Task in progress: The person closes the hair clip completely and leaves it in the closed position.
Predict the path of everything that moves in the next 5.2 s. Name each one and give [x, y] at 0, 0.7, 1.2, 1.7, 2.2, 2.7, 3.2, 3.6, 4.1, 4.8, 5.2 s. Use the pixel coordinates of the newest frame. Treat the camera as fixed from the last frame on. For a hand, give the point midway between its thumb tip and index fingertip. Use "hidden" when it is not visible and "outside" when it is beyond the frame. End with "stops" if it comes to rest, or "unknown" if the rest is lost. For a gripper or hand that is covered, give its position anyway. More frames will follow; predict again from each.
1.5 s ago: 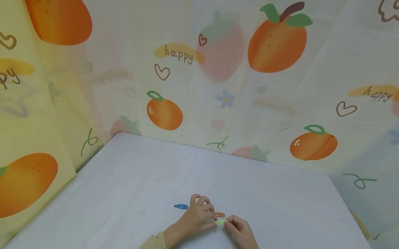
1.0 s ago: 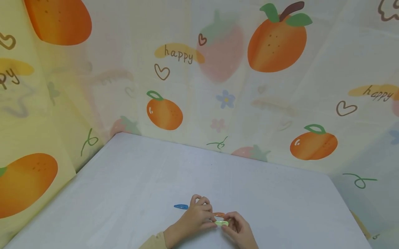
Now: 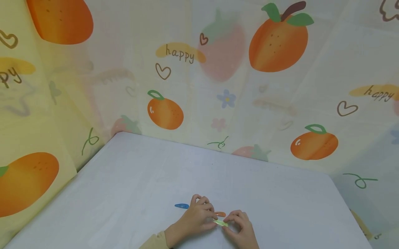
left hand: [213, 221] [214, 223] [214, 224] [213, 224] [213, 224] [195, 222] [190, 221] stops
right hand: [219, 223] [219, 223] [218, 224] [218, 225] [217, 225] [217, 223] [217, 223] [217, 220] [199, 219] stops

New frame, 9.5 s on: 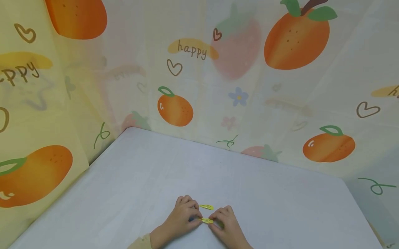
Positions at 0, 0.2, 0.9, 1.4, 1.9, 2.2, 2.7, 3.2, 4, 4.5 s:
left hand: [199, 219] [199, 219] [199, 218] [199, 219] [186, 221] [180, 222] [179, 214] stops
right hand: [205, 221] [205, 221] [205, 221] [206, 221] [206, 220] [205, 220] [205, 220] [205, 219] [190, 216] [190, 217]

